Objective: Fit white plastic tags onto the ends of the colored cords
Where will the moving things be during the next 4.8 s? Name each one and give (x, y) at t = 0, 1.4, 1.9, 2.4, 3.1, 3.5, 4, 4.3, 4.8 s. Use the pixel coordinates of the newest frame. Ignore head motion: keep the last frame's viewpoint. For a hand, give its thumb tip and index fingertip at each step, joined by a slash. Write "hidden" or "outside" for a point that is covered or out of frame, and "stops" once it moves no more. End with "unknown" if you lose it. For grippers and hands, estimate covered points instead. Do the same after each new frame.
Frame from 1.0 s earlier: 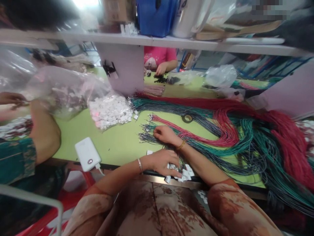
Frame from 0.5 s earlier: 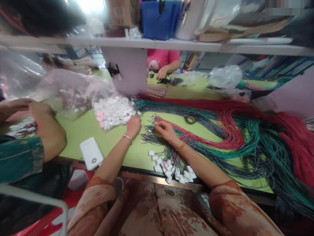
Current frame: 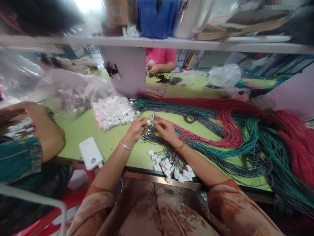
white plastic tag: (148, 122) (151, 126) (152, 131) stops
left hand: (148, 120)/(148, 119) (152, 125)/(152, 124) (155, 128)/(153, 128) (152, 127)/(151, 128) (153, 127)/(152, 128) (153, 127)/(152, 128) (151, 126)/(151, 125) (152, 126)/(151, 125) (154, 127)/(151, 127)
right hand: (155, 126)/(156, 127) (156, 129)/(158, 132) (154, 132)/(157, 135) (162, 126)/(162, 128) (157, 124)/(158, 125) (153, 121)/(154, 122) (157, 128)/(158, 128) (158, 130)/(158, 130) (155, 132)/(156, 133)

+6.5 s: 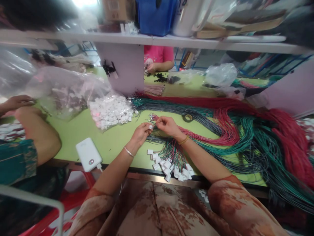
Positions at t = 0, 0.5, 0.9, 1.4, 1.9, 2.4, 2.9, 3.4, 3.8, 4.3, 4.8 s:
white plastic tag: (136, 112) (136, 112) (136, 112) (136, 112) (140, 115) (143, 118) (149, 126) (150, 128) (148, 130) (150, 128) (151, 126)
left hand: (152, 125)/(150, 125) (154, 127)/(153, 127) (156, 127)/(154, 128) (159, 132)/(162, 132) (140, 114)/(139, 112) (144, 118)/(143, 116) (151, 124)/(150, 125) (152, 123)/(151, 127) (150, 126)/(148, 129) (152, 126)/(151, 126) (152, 125)/(151, 125)
right hand: (156, 125)/(157, 125) (156, 130)/(158, 130) (158, 128)/(159, 131) (154, 138)/(153, 139) (155, 135)/(154, 136) (151, 131)/(151, 132) (155, 128)/(156, 130) (152, 130)/(154, 133) (159, 127)/(159, 127) (160, 122)/(160, 125) (155, 124)/(157, 126)

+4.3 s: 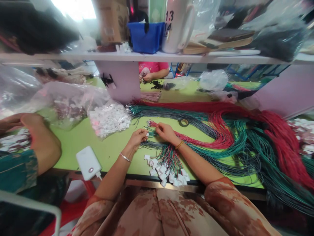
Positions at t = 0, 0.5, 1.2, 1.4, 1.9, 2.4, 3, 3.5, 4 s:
right hand: (156, 129)/(157, 131) (152, 130)/(154, 133) (155, 135)/(156, 136) (153, 135)/(155, 136) (152, 134)/(155, 136) (160, 123)/(160, 124) (152, 131)/(155, 134) (153, 132)/(156, 136) (152, 135)/(156, 137)

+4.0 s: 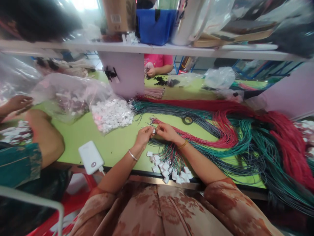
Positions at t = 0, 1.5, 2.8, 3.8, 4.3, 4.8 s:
white plastic tag: hidden (146, 127) (150, 132) (149, 131) (150, 129) (152, 131)
left hand: (156, 128)/(155, 130) (147, 125)/(146, 123) (153, 127)/(148, 131) (151, 128)/(149, 130) (151, 127)/(149, 128) (153, 127)/(152, 129)
right hand: (156, 132)/(159, 134) (152, 131)/(153, 132) (154, 131)/(156, 134) (151, 125)/(151, 126) (156, 130)/(158, 133) (154, 130)/(157, 133)

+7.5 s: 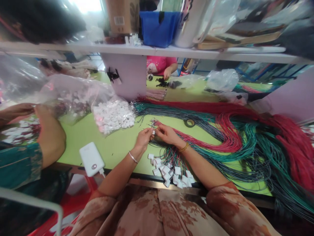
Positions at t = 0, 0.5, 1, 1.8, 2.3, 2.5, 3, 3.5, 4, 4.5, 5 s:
white plastic tag: hidden hidden hidden (139, 124) (149, 128) (148, 128) (149, 129) (151, 131) (149, 134) (151, 133) (152, 132)
left hand: (155, 128)/(155, 131) (183, 171)/(186, 167) (133, 124)/(133, 122) (143, 126)/(142, 121) (150, 128)/(150, 125) (149, 127)/(151, 126) (150, 128)/(149, 129) (154, 128)/(152, 131) (152, 131)/(150, 134) (154, 130)/(153, 132) (154, 130)/(153, 131)
right hand: (156, 133)/(159, 135) (157, 136)/(159, 139) (156, 134)/(155, 136) (154, 129)/(155, 131) (155, 128)/(157, 130) (155, 129)/(157, 130) (155, 132)/(156, 132) (154, 133)/(156, 135) (160, 130)/(160, 132) (158, 128)/(159, 130) (154, 123)/(155, 125)

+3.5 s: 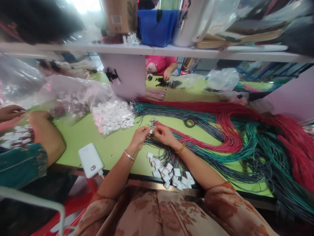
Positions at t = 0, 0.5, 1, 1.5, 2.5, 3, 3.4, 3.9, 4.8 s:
left hand: (153, 128)/(151, 131) (151, 132)/(149, 134) (153, 131)/(152, 132) (153, 131)/(152, 132) (155, 130)/(152, 132) (154, 130)/(152, 132) (154, 130)/(152, 132) (153, 130)/(151, 130) (161, 136)/(161, 136)
right hand: (153, 133)/(155, 136) (160, 131)/(160, 133) (158, 128)/(159, 130) (153, 124)/(154, 126) (156, 134)/(158, 136) (162, 123)/(163, 126) (165, 121)/(165, 123) (156, 128)/(158, 130) (157, 132)/(161, 135)

